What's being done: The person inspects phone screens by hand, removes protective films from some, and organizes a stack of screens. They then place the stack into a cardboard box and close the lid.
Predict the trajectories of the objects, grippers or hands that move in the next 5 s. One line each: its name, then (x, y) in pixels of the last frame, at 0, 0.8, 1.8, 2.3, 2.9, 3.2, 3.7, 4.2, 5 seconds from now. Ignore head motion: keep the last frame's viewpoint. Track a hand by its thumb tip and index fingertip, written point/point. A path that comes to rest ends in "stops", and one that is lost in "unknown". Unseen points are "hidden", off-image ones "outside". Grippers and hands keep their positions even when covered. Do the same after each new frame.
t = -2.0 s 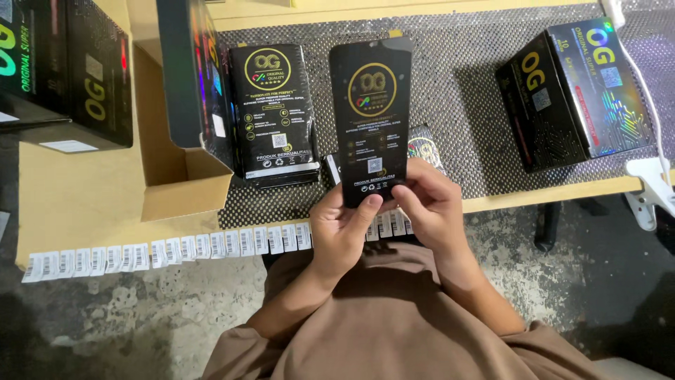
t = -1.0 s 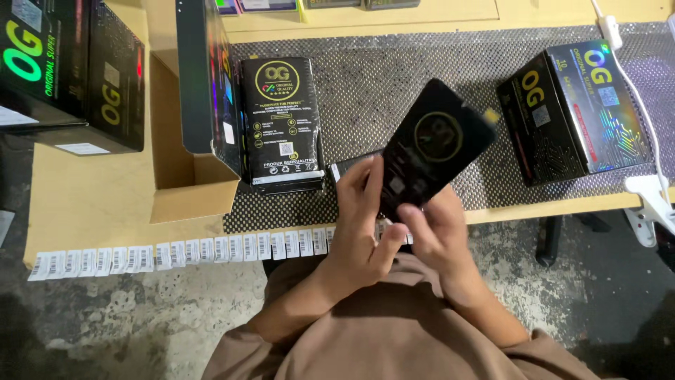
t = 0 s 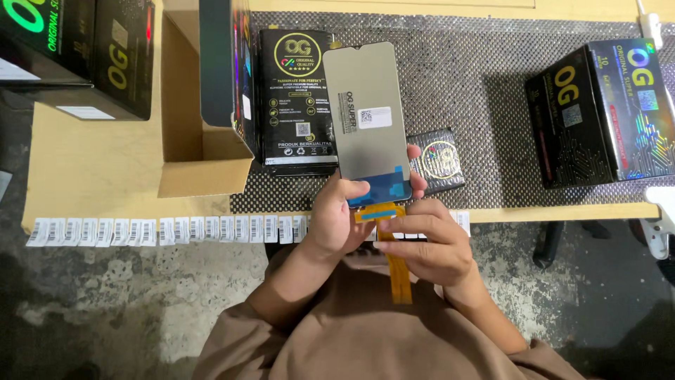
phone screen with orange flex cable: (368, 125) (411, 164) (420, 176) (418, 174) (420, 180) (386, 163) (396, 161) (405, 166) (513, 175)
left hand: (369, 185)/(397, 141) (399, 255)/(438, 198) (400, 243)/(434, 228) (407, 238)/(440, 228) (412, 248)/(448, 219) (393, 250)/(425, 207) (383, 239)/(421, 197) (393, 239)/(431, 192) (435, 216)/(430, 143)
right hand: (392, 243)/(381, 252) (485, 223)/(475, 236) (429, 176)/(455, 163) (426, 162)/(457, 157) (419, 174)/(491, 79) (450, 190)/(473, 159) (433, 294)/(398, 279) (425, 251)/(414, 226) (509, 196)/(518, 175)

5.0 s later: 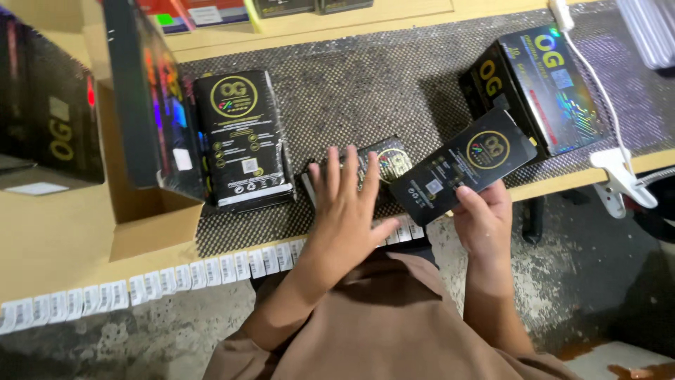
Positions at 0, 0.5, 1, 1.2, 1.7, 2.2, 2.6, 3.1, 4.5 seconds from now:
phone screen with orange flex cable: (464, 167) (503, 168) (507, 158) (466, 163) (458, 177) hidden hidden hidden hidden
black OG bubble sleeve: (364, 171) (376, 199) (405, 209) (406, 202) (409, 201) (410, 200) (433, 130) (430, 131) (442, 129)
black OG bubble sleeve: (243, 137) (243, 137) (243, 137) (243, 137) (243, 137) (243, 137) (243, 137) (243, 137) (382, 236)
left hand: (396, 221)/(375, 154) (383, 237)/(372, 165) (409, 246)/(399, 170) (410, 244)/(398, 162) (414, 239)/(399, 163) (398, 207)/(373, 154) (338, 220)/(337, 192) (296, 220)/(275, 188) (369, 264)/(350, 205)
right hand: (465, 188)/(469, 166) (501, 189)/(512, 167) (487, 186)/(499, 165) (455, 196)/(456, 170) (453, 212)/(458, 178) (390, 250)/(401, 200) (460, 149)/(470, 106) (413, 170)/(448, 128) (446, 220)/(440, 212)

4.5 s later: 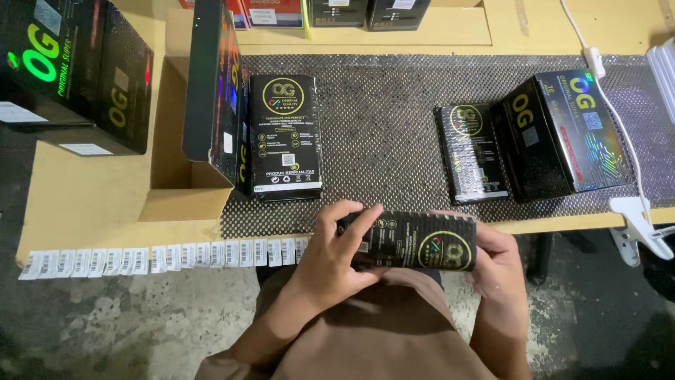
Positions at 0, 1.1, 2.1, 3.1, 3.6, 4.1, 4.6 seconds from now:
black OG bubble sleeve: (406, 241) (406, 177) (409, 169) stops
phone screen with orange flex cable: hidden (496, 239) (367, 178) (369, 158) (363, 155) (355, 156) (374, 169)
left hand: (385, 268)/(379, 207) (388, 222)/(383, 179) (360, 244)/(362, 185) (363, 244)/(354, 151) (362, 239)/(348, 148) (350, 213)/(354, 156) (392, 246)/(378, 180)
right hand: (468, 236)/(462, 228) (545, 243)/(521, 249) (414, 235)/(427, 207) (388, 269)/(374, 271) (384, 273)/(374, 272) (409, 282)/(391, 275) (395, 213)/(403, 168)

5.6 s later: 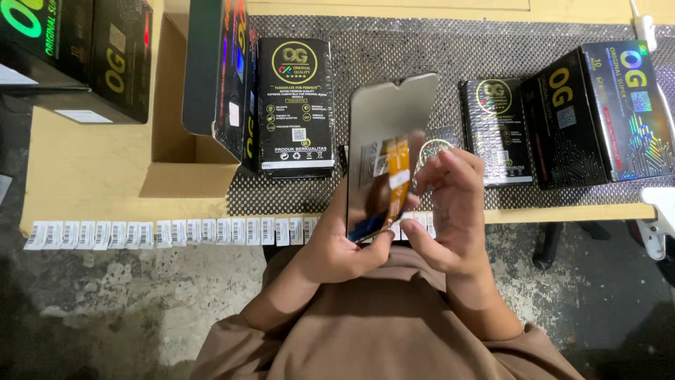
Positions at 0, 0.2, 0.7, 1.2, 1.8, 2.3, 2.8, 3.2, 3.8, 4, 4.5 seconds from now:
phone screen with orange flex cable: (387, 158) (387, 157) (379, 145) (375, 145) (371, 144) (371, 145) (381, 143) (434, 148) (427, 175) (419, 168) (401, 124)
clear protective film with OG logo: hidden hidden hidden hidden hidden hidden hidden (434, 148) (427, 175) (419, 168) (392, 178)
left hand: (389, 231)/(384, 180) (386, 227)/(384, 164) (389, 216)/(382, 164) (379, 219)/(373, 163) (380, 217)/(373, 162) (379, 218)/(371, 161) (372, 211)/(361, 154) (403, 209)/(390, 152) (391, 232)/(397, 219) (393, 229)/(401, 222) (386, 210)/(384, 207)
right hand: (402, 221)/(450, 147) (421, 233)/(449, 143) (389, 208)/(391, 216) (384, 218)/(384, 205) (385, 217)/(386, 204) (387, 219)/(388, 208) (407, 222)/(442, 135) (419, 193)/(408, 166) (496, 117)/(492, 93) (474, 115)/(481, 98) (414, 221)/(417, 219)

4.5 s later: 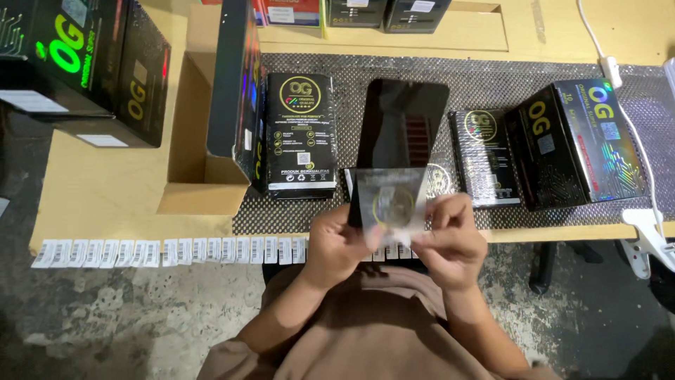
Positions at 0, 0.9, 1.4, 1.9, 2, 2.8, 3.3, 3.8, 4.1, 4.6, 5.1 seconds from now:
phone screen with orange flex cable: (398, 151) (373, 138) (385, 140) (377, 145) (378, 143) (384, 140) (378, 134) (390, 143) (417, 165) (403, 162) (408, 162)
clear protective film with OG logo: (390, 201) (433, 238) (453, 240) (451, 239) (451, 240) (342, 225) (327, 232) (367, 228) (430, 173) (389, 234) (426, 222)
left hand: (385, 231)/(383, 228) (384, 218)/(369, 206) (384, 222)/(378, 191) (379, 210)/(372, 203) (381, 209)/(372, 196) (380, 205)/(384, 197) (368, 214)/(366, 194) (371, 220)/(363, 186) (383, 224)/(398, 221) (395, 228)/(391, 220) (394, 227)/(392, 212)
right hand: (411, 240)/(414, 239) (492, 258)/(494, 255) (517, 246)/(516, 243) (523, 251)/(522, 247) (524, 256)/(521, 251) (294, 303)/(280, 280) (289, 284)/(280, 279) (384, 242)/(392, 256) (491, 136)/(494, 130) (543, 145)/(554, 161) (447, 262)/(432, 253)

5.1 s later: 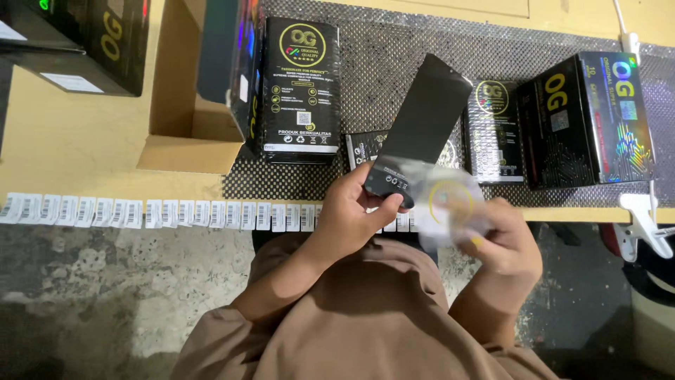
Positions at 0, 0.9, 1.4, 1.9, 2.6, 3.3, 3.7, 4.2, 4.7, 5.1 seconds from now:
phone screen with orange flex cable: (420, 129) (435, 146) (436, 140) (447, 140) (440, 133) (469, 138) (429, 150) (424, 152) (416, 146) (415, 146)
clear protective film with OG logo: (432, 195) (442, 152) (436, 140) (447, 140) (440, 133) (469, 138) (429, 150) (424, 152) (416, 146) (415, 146)
left hand: (400, 199)/(398, 183) (404, 213)/(403, 189) (404, 214)/(403, 185) (407, 212)/(407, 182) (404, 203)/(402, 182) (381, 189)/(398, 173) (405, 207)/(410, 181) (402, 199)/(407, 179) stops
right hand: (451, 237)/(436, 227) (455, 197)/(446, 152) (496, 155)/(496, 127) (420, 177)/(419, 181) (464, 153)/(419, 156) (441, 184)/(437, 168) (428, 187)/(427, 181) (433, 168)/(428, 178) (430, 156)/(426, 146) (464, 147)/(431, 143)

